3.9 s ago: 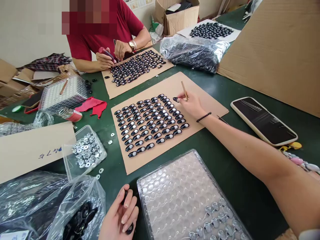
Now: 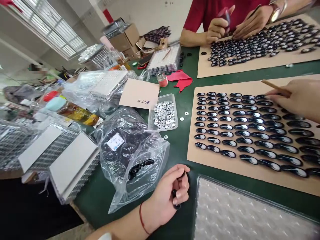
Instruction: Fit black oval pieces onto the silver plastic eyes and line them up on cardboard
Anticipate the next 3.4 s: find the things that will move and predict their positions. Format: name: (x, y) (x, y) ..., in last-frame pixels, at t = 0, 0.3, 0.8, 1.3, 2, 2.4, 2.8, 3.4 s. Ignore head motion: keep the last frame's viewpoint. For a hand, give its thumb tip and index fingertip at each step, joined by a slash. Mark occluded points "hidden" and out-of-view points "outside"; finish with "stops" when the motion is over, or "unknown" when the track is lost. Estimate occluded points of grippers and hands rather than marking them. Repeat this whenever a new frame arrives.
thin wooden pick-up stick: hidden (278, 86) (275, 88) (279, 83) (280, 87) (281, 92) (279, 91) (277, 100)
handful of black oval pieces: (175, 200) (177, 201) (176, 202) (183, 196) stops

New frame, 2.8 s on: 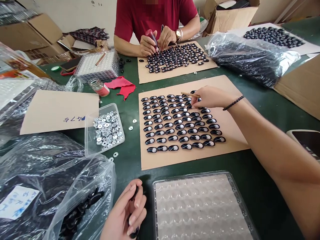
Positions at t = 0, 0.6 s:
thin wooden pick-up stick: (190, 95) (190, 101)
right hand: (196, 105)/(195, 106) (199, 111)/(198, 111)

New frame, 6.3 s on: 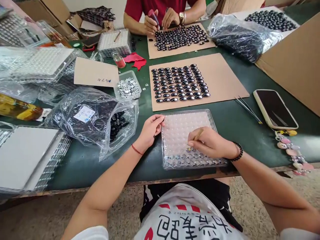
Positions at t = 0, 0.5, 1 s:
silver plastic eye: (189, 149) (181, 133) (178, 133)
left hand: (164, 117)/(165, 119) (169, 122)/(167, 127) (175, 134)/(174, 135)
right hand: (188, 144)/(195, 150) (190, 134)/(188, 137) (185, 139)/(183, 139)

